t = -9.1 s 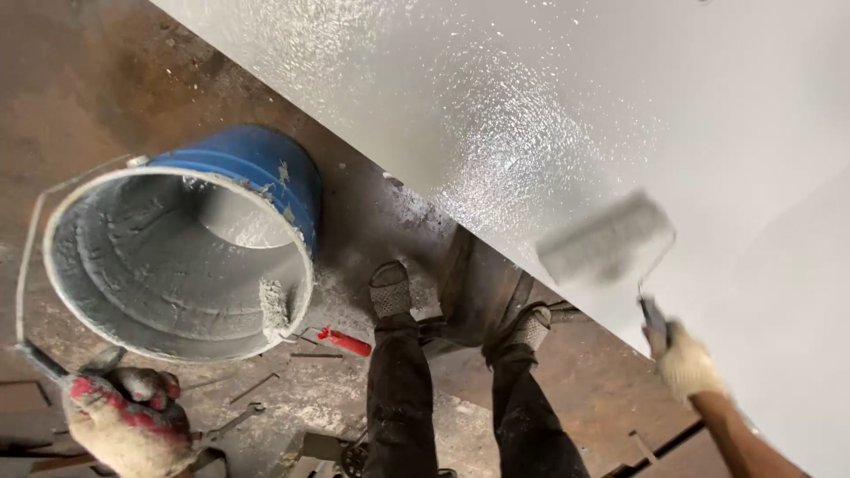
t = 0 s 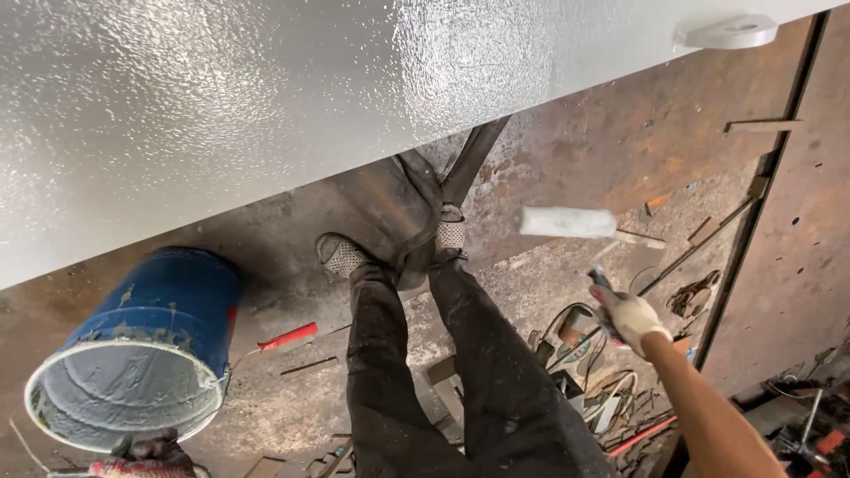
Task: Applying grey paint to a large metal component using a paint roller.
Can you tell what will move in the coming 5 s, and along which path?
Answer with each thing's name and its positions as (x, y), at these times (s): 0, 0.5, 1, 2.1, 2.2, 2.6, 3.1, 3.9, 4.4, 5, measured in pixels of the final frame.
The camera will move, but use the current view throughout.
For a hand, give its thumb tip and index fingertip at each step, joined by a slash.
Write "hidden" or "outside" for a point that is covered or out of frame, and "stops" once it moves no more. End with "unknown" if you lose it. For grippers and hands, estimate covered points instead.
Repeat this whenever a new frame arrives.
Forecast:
blue paint bucket: hidden hidden (569, 274) (609, 205) (609, 203) (603, 209) (612, 196) (606, 190) (610, 199) (615, 202)
large paint roller with grey-blue handle: (582, 236) (639, 247) (727, 276) (610, 238) (612, 230) (622, 236) (634, 238) (627, 236) (631, 242) (636, 242)
small paint roller with red handle: hidden hidden (649, 290) (652, 240) (652, 237) (644, 231) (656, 227) (578, 181) (645, 188) (645, 192)
right hand: (591, 287)/(601, 315) (656, 289)/(658, 313) (749, 324)/(736, 345) (641, 283)/(654, 271) (635, 278)/(647, 267) (670, 266)/(686, 240) (704, 242)/(694, 235) (596, 183)/(592, 178) (702, 181)/(697, 165) (701, 183)/(697, 170)

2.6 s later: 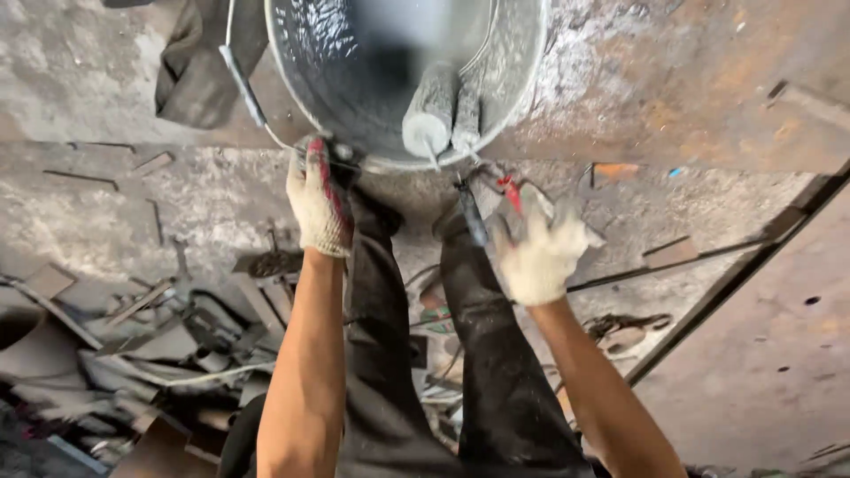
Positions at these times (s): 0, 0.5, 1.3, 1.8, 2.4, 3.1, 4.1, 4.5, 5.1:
blue paint bucket: (405, 66) (418, 39) (402, 16) (383, 22) (382, 27) (370, 30) (385, 43) (381, 32) (377, 47)
large paint roller with grey-blue handle: (433, 139) (434, 142) (410, 126) (402, 135) (405, 136) (396, 128) (412, 133) (426, 114) (426, 115)
small paint roller with red handle: (475, 149) (472, 134) (425, 25) (485, 46) (488, 61) (475, 73) (490, 34) outside outside
left hand: (314, 148)/(324, 141) (331, 152)/(343, 147) (345, 164)/(349, 179) (336, 157)/(337, 168) (349, 155)/(347, 165) (360, 159)/(356, 172) (383, 156)/(382, 176) (386, 158)/(389, 176) (379, 195)/(372, 193)
right hand: (497, 231)/(531, 192) (533, 192)/(533, 177) (448, 37)/(452, 30) (577, 52)/(587, 15) (583, 66)/(590, 36) (586, 85)/(573, 46) (604, 2)/outside outside outside

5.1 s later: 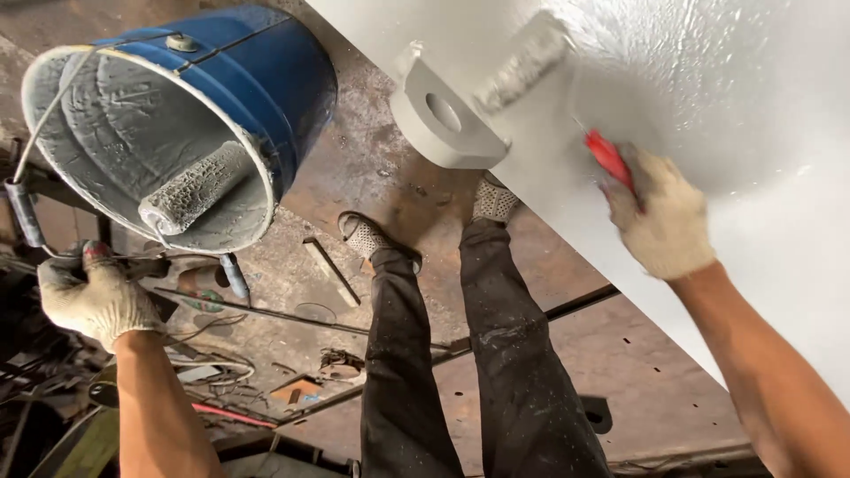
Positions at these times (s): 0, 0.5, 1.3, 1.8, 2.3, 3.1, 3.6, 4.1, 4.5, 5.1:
blue paint bucket: (179, 126) (182, 128) (184, 118) (185, 115) (187, 120) (200, 118) (207, 116) (209, 122) (216, 122) (216, 127)
large paint roller with grey-blue handle: (195, 202) (199, 203) (202, 205) (201, 205) (199, 205) (214, 208) (216, 205) (219, 208) (223, 210) (226, 214)
small paint roller with red handle: (555, 86) (566, 122) (534, 75) (535, 127) (478, 127) (467, 104) (504, 153) (539, 143) (516, 170) (518, 123)
left hand: (99, 253)/(87, 252) (104, 256)/(91, 252) (115, 261)/(103, 255) (123, 259)/(111, 252) (131, 264)/(123, 261) (160, 264)/(151, 264) (162, 262)/(150, 258) (177, 265)/(160, 263) (179, 264)/(169, 263) (181, 270)/(172, 268)
right hand: (606, 184)/(618, 149) (613, 205)/(625, 158) (588, 184)/(600, 143) (600, 224)/(625, 184) (552, 220)/(541, 168) (549, 189)/(534, 143) (572, 233)/(557, 189) (602, 230)/(604, 192) (583, 259)/(572, 221) (595, 227)/(588, 184)

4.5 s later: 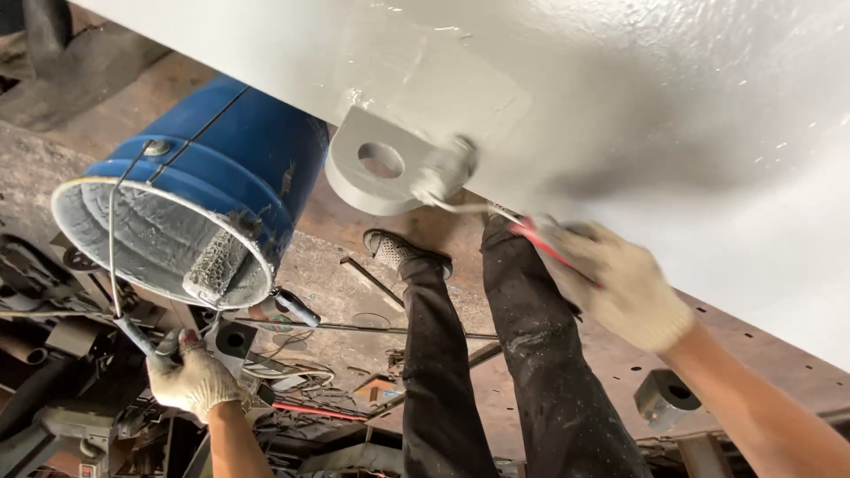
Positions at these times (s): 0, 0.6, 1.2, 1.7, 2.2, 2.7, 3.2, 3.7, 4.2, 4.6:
blue paint bucket: (193, 195) (192, 201) (182, 199) (185, 196) (201, 197) (196, 203) (209, 219) (223, 207) (223, 226) (223, 223)
small paint roller with red handle: (465, 190) (447, 144) (431, 155) (493, 134) (526, 190) (601, 146) (544, 168) (506, 186) (477, 197) (531, 196)
left hand: (189, 331)/(180, 331) (190, 337)/(182, 337) (190, 338)/(182, 339) (189, 341)/(180, 343) (165, 335)/(156, 331) (167, 333)/(157, 333) (190, 335)/(181, 331) (190, 324)/(198, 328) (202, 331)/(198, 329) (196, 327)/(197, 326)
right hand: (554, 276)/(538, 233) (552, 245)/(545, 192) (520, 252)/(515, 208) (576, 283)/(572, 231) (611, 261)/(604, 227) (641, 272)/(632, 227) (602, 256)/(601, 221) (579, 272)/(573, 235) (566, 284)/(564, 239) (584, 277)/(580, 240)

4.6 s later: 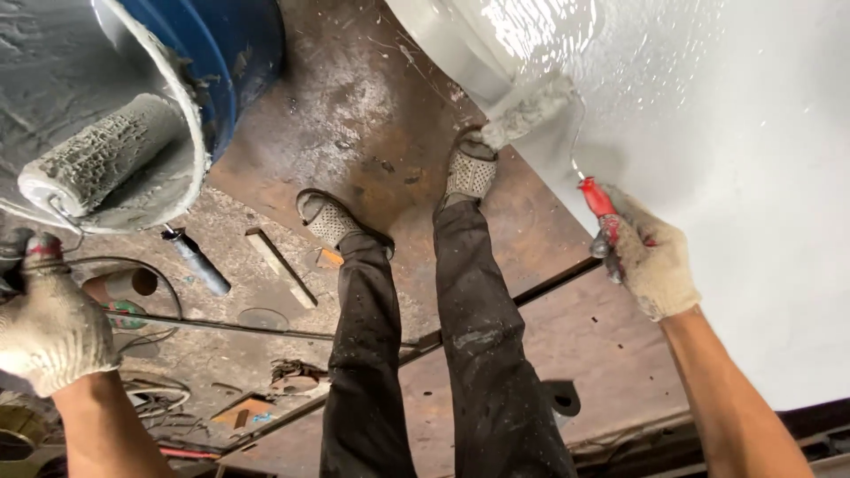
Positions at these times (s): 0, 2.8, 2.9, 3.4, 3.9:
blue paint bucket: (126, 100) hidden hidden hidden (81, 77)
small paint roller with red handle: (555, 130) outside outside (543, 113) (543, 124)
right hand: (602, 215)/(594, 183) outside/(508, 85) (518, 47)/(537, 124) (587, 229)/(575, 244) (570, 235)/(553, 241)

